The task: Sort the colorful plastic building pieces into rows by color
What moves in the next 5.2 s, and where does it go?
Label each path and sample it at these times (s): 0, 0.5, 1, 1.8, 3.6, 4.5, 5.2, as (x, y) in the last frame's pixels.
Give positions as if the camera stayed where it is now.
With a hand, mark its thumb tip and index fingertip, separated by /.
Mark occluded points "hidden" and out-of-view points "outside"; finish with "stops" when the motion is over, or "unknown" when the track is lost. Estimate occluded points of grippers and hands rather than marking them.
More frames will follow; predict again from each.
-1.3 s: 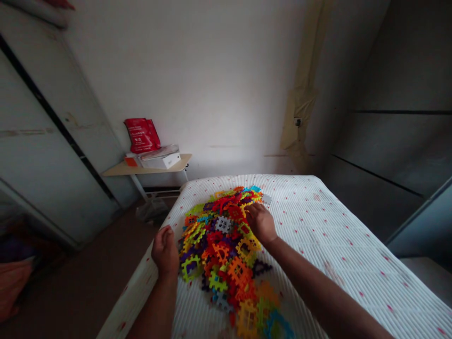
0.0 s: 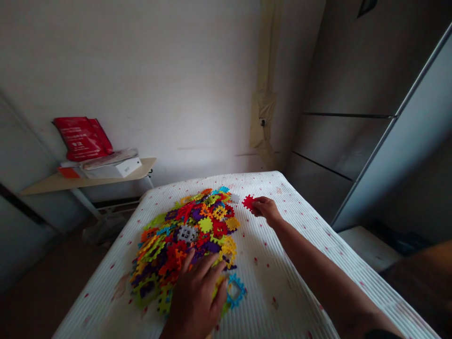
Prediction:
solid red plastic piece: (249, 202) (260, 201) (259, 200) (256, 198) (277, 189) stops
red plastic window piece: hidden hidden hidden hidden (222, 237) (220, 233) (263, 189)
left hand: (221, 278)/(227, 263) (179, 244)/(179, 239) (159, 256)/(161, 248) (155, 257)/(156, 251) (140, 255)/(139, 247) (138, 255)/(135, 251) (136, 254)/(136, 253)
right hand: (253, 201)/(255, 202) (264, 201)/(261, 200) unknown

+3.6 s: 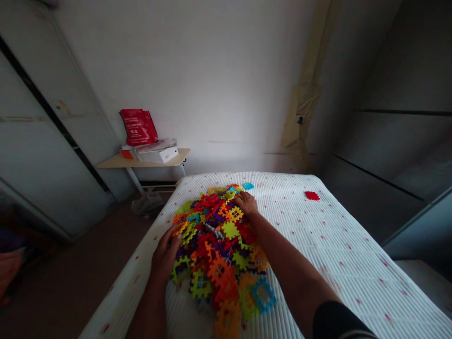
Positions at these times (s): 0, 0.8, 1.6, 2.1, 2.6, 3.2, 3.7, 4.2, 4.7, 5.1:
red plastic window piece: (247, 234) (246, 229) (294, 193) stops
red plastic frame piece: hidden hidden hidden hidden hidden (211, 195) (212, 197) (262, 196) (291, 203) (293, 206)
right hand: (235, 198)/(238, 193) (256, 242)/(249, 238) (298, 193)/(298, 189) (299, 195)/(299, 192) unknown

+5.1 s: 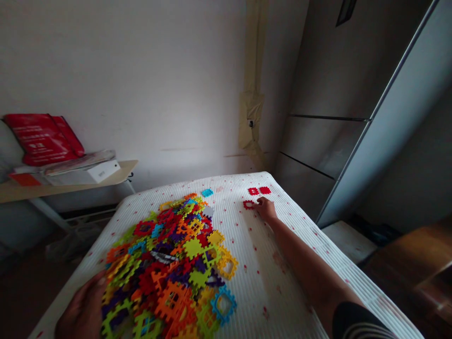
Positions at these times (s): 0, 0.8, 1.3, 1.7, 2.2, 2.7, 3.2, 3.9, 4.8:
red plastic frame piece: (249, 204) (247, 204) (244, 194) (243, 194) (242, 193) (242, 193) (242, 193) (242, 193) hidden
red plastic frame piece: hidden hidden hidden hidden hidden (153, 217) (215, 198) (237, 208) (243, 192)
right hand: (255, 205)/(256, 202) (249, 211)/(249, 202) (244, 198)/(244, 189) (244, 198)/(243, 191) (238, 195)/(237, 189) (149, 224)/(152, 220) (221, 199)/(219, 198) (237, 213)/(236, 205) (248, 193)/(244, 188)

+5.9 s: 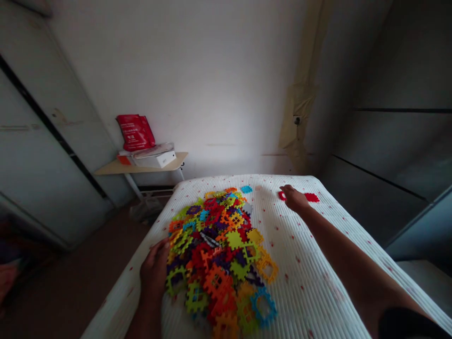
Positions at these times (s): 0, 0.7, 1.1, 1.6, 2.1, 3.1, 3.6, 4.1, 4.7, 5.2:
red plastic frame piece: hidden (209, 218) (213, 212) (265, 230) (270, 233) hidden hidden (283, 194) stops
left hand: (167, 243)/(167, 241) (214, 220)/(204, 219) (217, 218)/(211, 219) (260, 237)/(265, 229) (266, 240)/(271, 232) unknown
right hand: (288, 198)/(279, 190) (279, 238)/(272, 231) (279, 238)/(272, 232) (276, 232)/(274, 230) (275, 237)/(275, 234) unknown

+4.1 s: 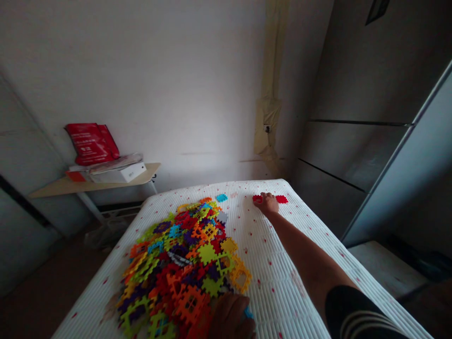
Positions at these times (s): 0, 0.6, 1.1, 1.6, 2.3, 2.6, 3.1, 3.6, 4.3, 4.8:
red plastic window piece: hidden hidden (181, 218) (182, 218) (246, 212) (266, 221) (265, 220) (273, 199) stops
left hand: (248, 324)/(248, 328) (250, 326)/(248, 328) (258, 330)/(246, 327) (233, 313)/(240, 307) (240, 313)/(242, 312) (238, 313)/(240, 309) stops
right hand: (257, 202)/(261, 195) (256, 202)/(262, 198) (204, 216)/(201, 219) (195, 229)/(190, 226) (247, 214)/(247, 207) (268, 222)/(267, 212) (263, 224)/(268, 220) (274, 201)/(278, 198) (269, 202)/(274, 199) (277, 202)/(276, 201)

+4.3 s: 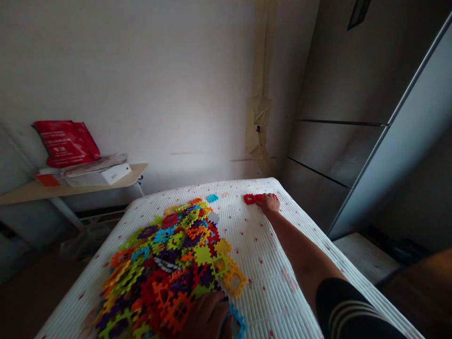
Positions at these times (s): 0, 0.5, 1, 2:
left hand: (225, 315)/(228, 308) (226, 316)/(229, 310) (225, 317)/(229, 311) (173, 295)/(178, 290)
right hand: (258, 201)/(264, 198) (267, 201)/(265, 200) (266, 200)/(264, 200) (168, 229)/(162, 223)

